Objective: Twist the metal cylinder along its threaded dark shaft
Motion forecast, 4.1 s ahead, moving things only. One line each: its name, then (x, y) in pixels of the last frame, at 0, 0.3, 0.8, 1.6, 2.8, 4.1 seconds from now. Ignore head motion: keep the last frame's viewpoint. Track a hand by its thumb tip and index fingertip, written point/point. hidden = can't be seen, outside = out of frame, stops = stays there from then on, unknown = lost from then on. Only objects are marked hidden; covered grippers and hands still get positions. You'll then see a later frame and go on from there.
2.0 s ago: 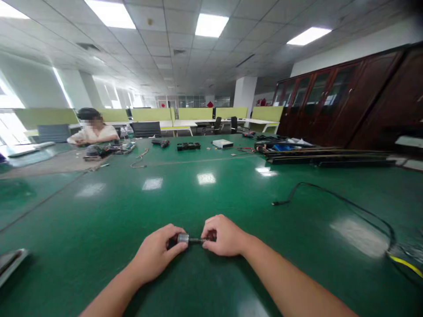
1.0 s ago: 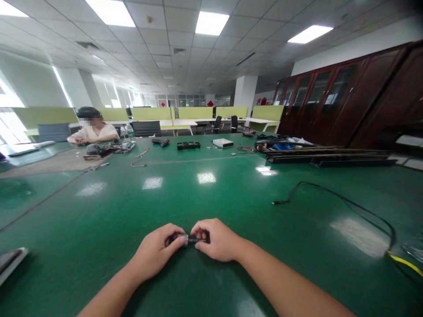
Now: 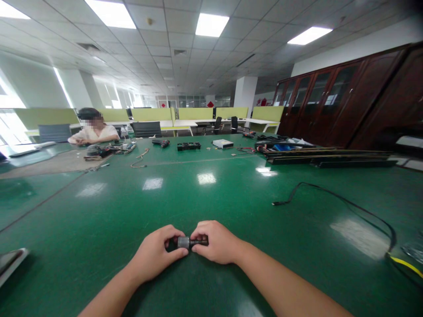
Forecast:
black coil spring: (198, 242) (199, 243) (202, 243) (214, 233) (195, 243) (197, 242)
left hand: (187, 251)/(187, 243) (186, 252)/(187, 243) (186, 248)/(187, 242) (186, 246)/(187, 242) (186, 241)/(185, 245) (184, 250)/(186, 241)
right hand: (194, 250)/(191, 244) (194, 251)/(192, 245) (198, 251)/(198, 247) (212, 240)/(210, 239) (200, 248)/(191, 240) (196, 249)/(190, 245)

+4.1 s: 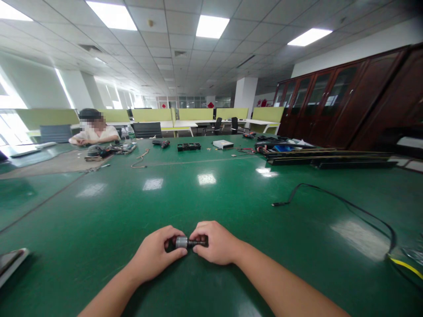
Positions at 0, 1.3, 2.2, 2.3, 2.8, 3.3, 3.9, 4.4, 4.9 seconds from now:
black coil spring: (197, 243) (205, 242) (196, 239) (196, 239) (195, 240) (197, 239) (197, 241) stops
left hand: (184, 251)/(186, 242) (187, 249)/(188, 241) (184, 245)/(186, 237) (184, 245)/(186, 237) (185, 239)/(187, 237) stops
right hand: (196, 250)/(190, 245) (203, 249)/(202, 247) (204, 246)/(197, 238) (202, 245)/(194, 236) (196, 243)/(193, 242) (195, 244)/(189, 242) (195, 249)/(189, 244) (195, 250)/(193, 244) (197, 250)/(196, 245)

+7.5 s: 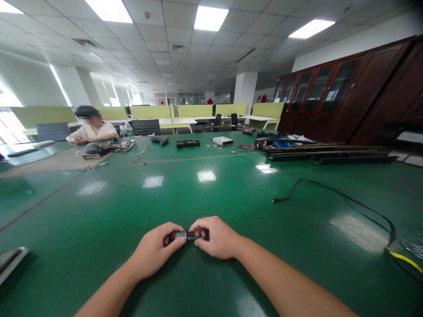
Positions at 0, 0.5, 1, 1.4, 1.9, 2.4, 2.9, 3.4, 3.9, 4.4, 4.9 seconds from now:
black coil spring: (194, 239) (194, 239) (197, 239) (197, 238) (198, 239) (205, 238) (212, 233) (196, 240) stops
left hand: (184, 238)/(185, 236) (185, 239)/(186, 239) (185, 245)/(186, 238) (185, 247)/(187, 238) (186, 245)/(188, 238) (186, 245)/(188, 238) (185, 244)/(187, 239) (185, 246)/(187, 238) (186, 241)/(186, 236) (184, 246)/(185, 238) (184, 247)/(185, 237)
right hand: (199, 243)/(190, 237) (196, 244)/(190, 241) (194, 245)/(191, 241) (193, 245)/(190, 242) (194, 246)/(193, 243) (203, 245)/(201, 243) (212, 238)/(209, 237) (201, 245)/(192, 238) (198, 246)/(192, 241) (196, 248)/(192, 241) (194, 248)/(190, 241)

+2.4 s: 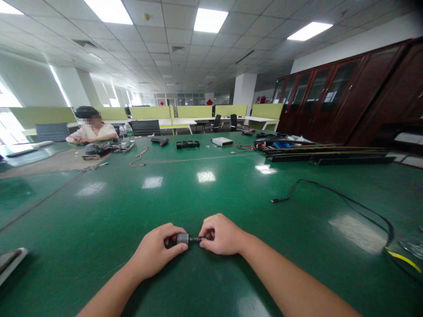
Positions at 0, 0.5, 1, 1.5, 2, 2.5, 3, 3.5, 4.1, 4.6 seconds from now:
black coil spring: (205, 239) (212, 233) (196, 240) (195, 240) (197, 239) (198, 240) (199, 239) (201, 239) (212, 235) (197, 239)
right hand: (203, 245)/(202, 243) (213, 239)/(209, 238) (201, 245)/(192, 238) (198, 246)/(193, 242) (197, 248)/(192, 242) (195, 248)/(191, 242) (196, 247)/(195, 243) (197, 247)/(198, 243) (210, 243)/(210, 241) (203, 249)/(191, 237)

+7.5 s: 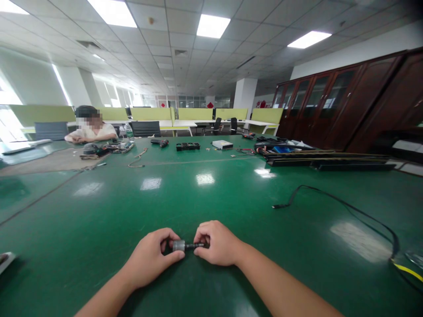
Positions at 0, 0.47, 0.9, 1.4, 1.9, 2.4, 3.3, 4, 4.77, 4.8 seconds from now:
black coil spring: (200, 245) (210, 239) (196, 243) (192, 245) (193, 244) (194, 245) (197, 245) (209, 240) (195, 249) (195, 249)
left hand: (182, 253)/(180, 248) (183, 252)/(179, 248) (182, 251)/(178, 248) (183, 242)/(181, 249) (184, 246)/(181, 246) (184, 247)/(180, 248) (184, 247)/(180, 248) (184, 247)/(181, 248) (181, 259)/(180, 250) (181, 260)/(179, 250)
right hand: (197, 253)/(198, 249) (209, 246)/(209, 244) (201, 248)/(196, 240) (199, 250)/(187, 230) (196, 250)/(189, 246) (190, 255)/(187, 249) (198, 251)/(197, 249) (208, 248)/(206, 247) (194, 260)/(187, 250) (194, 260)/(187, 250)

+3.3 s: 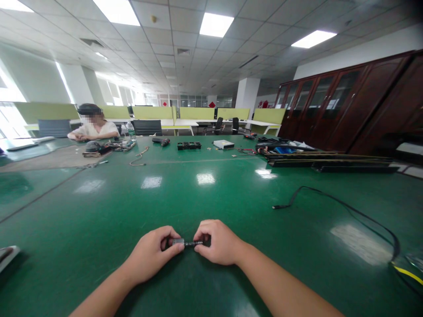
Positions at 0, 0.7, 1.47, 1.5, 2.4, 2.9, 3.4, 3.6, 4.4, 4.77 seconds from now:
black coil spring: (197, 243) (209, 239) (194, 247) (194, 247) (195, 247) (196, 246) (200, 246) (202, 245) (209, 237) (193, 248)
left hand: (184, 245)/(180, 246) (184, 245)/(181, 246) (181, 257)/(180, 248) (181, 257)/(179, 248) (183, 256)/(179, 249) (183, 256)/(179, 250) (184, 255)/(180, 249) (183, 254)/(179, 249) (183, 253)/(178, 249) (183, 257)/(178, 249)
right hand: (198, 250)/(196, 247) (207, 246)/(206, 245) (194, 258)/(187, 248) (194, 258)/(187, 248) (192, 256)/(188, 248) (195, 255)/(191, 250) (199, 254)/(197, 250) (201, 253)/(199, 250) (207, 247)/(203, 244) (197, 255)/(185, 241)

